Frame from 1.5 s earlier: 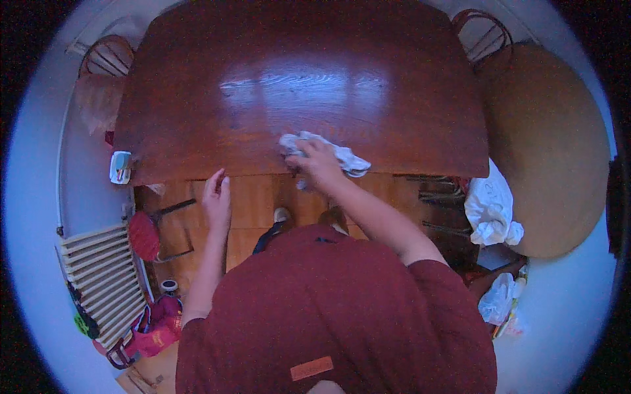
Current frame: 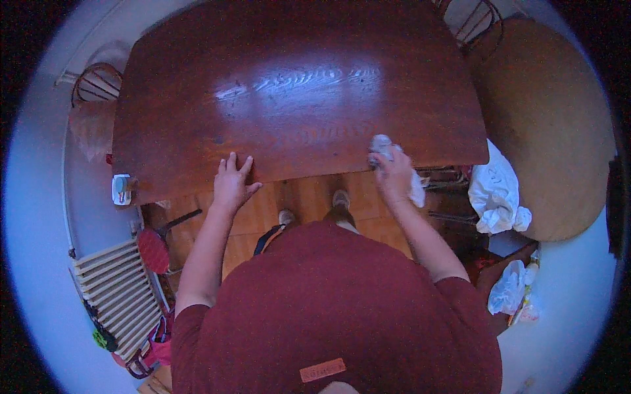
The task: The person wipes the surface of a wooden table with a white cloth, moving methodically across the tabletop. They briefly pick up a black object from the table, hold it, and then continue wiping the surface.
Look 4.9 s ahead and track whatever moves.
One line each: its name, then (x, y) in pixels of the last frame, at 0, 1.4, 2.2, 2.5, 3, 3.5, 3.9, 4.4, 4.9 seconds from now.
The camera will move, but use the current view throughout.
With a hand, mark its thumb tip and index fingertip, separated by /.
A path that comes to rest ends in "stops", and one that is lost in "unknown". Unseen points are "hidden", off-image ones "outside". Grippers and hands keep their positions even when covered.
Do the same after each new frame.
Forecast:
white cloth: (391, 165) (404, 127) (397, 141) (371, 145) (340, 157) (421, 148) (476, 154) (423, 138) (359, 130)
left hand: (257, 185)/(249, 157) (254, 187)/(247, 158) (249, 187)/(243, 158) (250, 182)/(245, 154) (252, 169)/(243, 147) (288, 144)/(276, 125) stops
right hand: (382, 169)/(375, 154) (392, 136)/(399, 122) (398, 147)/(400, 141) (374, 152)/(372, 143) (340, 163)/(342, 156) (416, 153)/(418, 146) (471, 158)/(475, 150) (425, 143)/(425, 139) (357, 137)/(356, 130)

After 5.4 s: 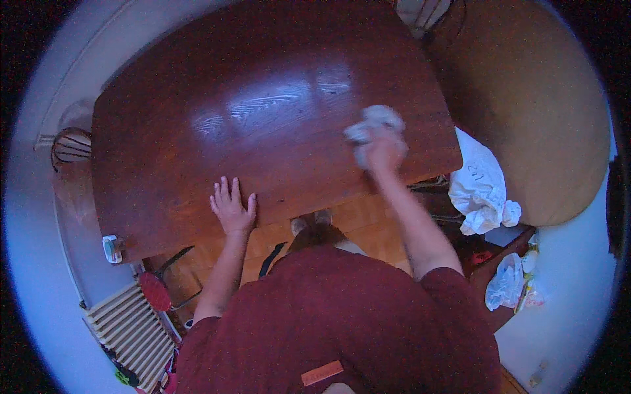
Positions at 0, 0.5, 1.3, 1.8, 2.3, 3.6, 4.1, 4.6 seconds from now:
white cloth: (375, 133) (423, 148) (426, 117) (436, 112) (389, 124) (450, 143) (396, 136) (331, 158)
left hand: (251, 196)/(234, 179) (256, 192)/(239, 176) (243, 195)/(226, 181) (279, 179)/(261, 161) (278, 181)/(261, 163) (282, 179)/(265, 160) stops
right hand: (371, 137)/(372, 130) (414, 152)/(419, 142) (421, 124)/(422, 112) (432, 120)/(433, 109) (390, 129)/(389, 125) (447, 150)/(448, 138) (390, 147)/(387, 138) (329, 165)/(332, 159)

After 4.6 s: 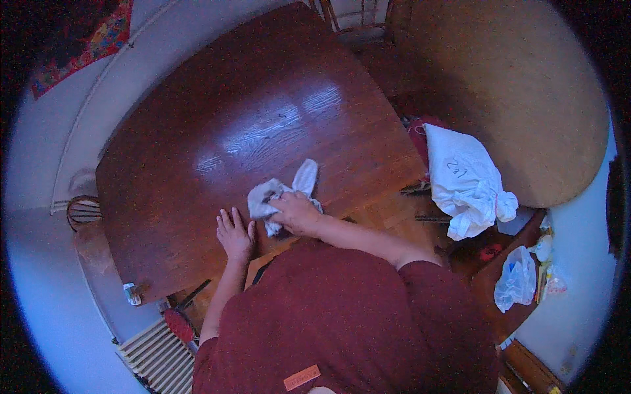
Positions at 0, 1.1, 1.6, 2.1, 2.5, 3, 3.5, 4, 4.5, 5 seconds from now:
white cloth: (283, 198) (313, 143) (355, 119) (348, 101) (311, 108) (255, 149) (259, 136) (307, 85) (332, 74) (281, 108)
left hand: (251, 223)/(232, 208) (256, 221)/(236, 208) (233, 216)/(216, 206) (231, 215)/(214, 206) (229, 216)/(212, 207) stops
right hand: (281, 205)/(286, 197) (315, 162)/(306, 151) (343, 135)/(335, 122) (341, 115)/(334, 102) (315, 121)/(306, 112) (254, 162)/(253, 155) (254, 151)/(256, 147) (297, 103)/(292, 94) (326, 85)/(320, 76) (282, 115)/(282, 108)

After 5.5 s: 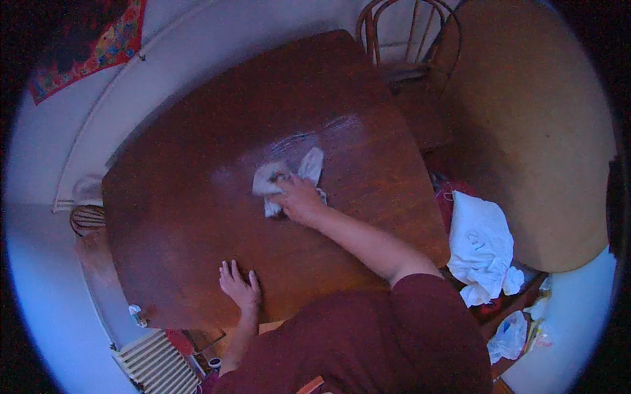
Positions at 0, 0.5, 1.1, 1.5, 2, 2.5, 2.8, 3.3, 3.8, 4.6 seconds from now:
white cloth: (286, 182) (319, 143) (344, 117) (340, 109) (268, 165) (270, 138) (283, 128) (261, 135) (300, 86) (244, 91)
right hand: (288, 190)/(283, 180) (308, 159)/(305, 152) (330, 128)/(330, 120) (336, 117)/(337, 109) (270, 174)/(270, 164) (265, 153)/(262, 147) (289, 136)/(282, 130) (267, 151)/(257, 146) (289, 100)/(287, 92) (245, 92)/(244, 88)

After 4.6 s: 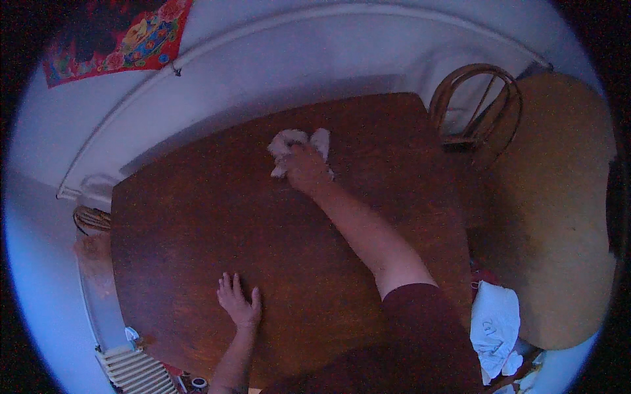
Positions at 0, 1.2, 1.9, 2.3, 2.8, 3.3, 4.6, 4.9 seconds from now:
white cloth: (298, 152) (408, 115) (370, 126) (390, 134) (305, 189) (306, 194) (359, 179) (269, 232)
left hand: (254, 289)/(235, 274) (262, 297)/(241, 282) (266, 295)/(247, 279) (269, 294)/(248, 280) (262, 295)/(243, 280) (263, 293)/(244, 278) (271, 288)/(250, 274) (271, 284)/(249, 271)
right hand: (299, 154)/(297, 148) (382, 117)/(386, 107) (369, 136)/(368, 128) (371, 137)/(371, 125) (315, 199)/(303, 191) (314, 213)/(302, 210) (348, 192)/(348, 180) (284, 242)/(276, 232)

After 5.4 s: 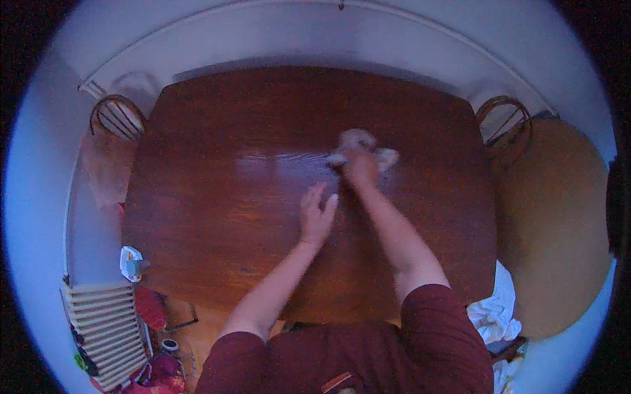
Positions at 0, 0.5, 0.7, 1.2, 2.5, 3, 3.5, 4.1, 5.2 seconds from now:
white cloth: (359, 153) (409, 182) (324, 162) (400, 153) (371, 114) (277, 121) (266, 102) (305, 95) (286, 139)
left hand: (331, 199)/(323, 184) (214, 211)/(201, 203) (215, 213)/(201, 203) (216, 217)/(201, 206) (212, 225)/(198, 211) stops
right hand: (349, 163)/(349, 154) (398, 177)/(403, 168) (312, 174)/(314, 164) (389, 147)/(391, 140) (355, 112)/(358, 105) (281, 127)/(277, 120) (258, 107)/(253, 104) (292, 101)/(294, 96) (287, 148)/(284, 138)

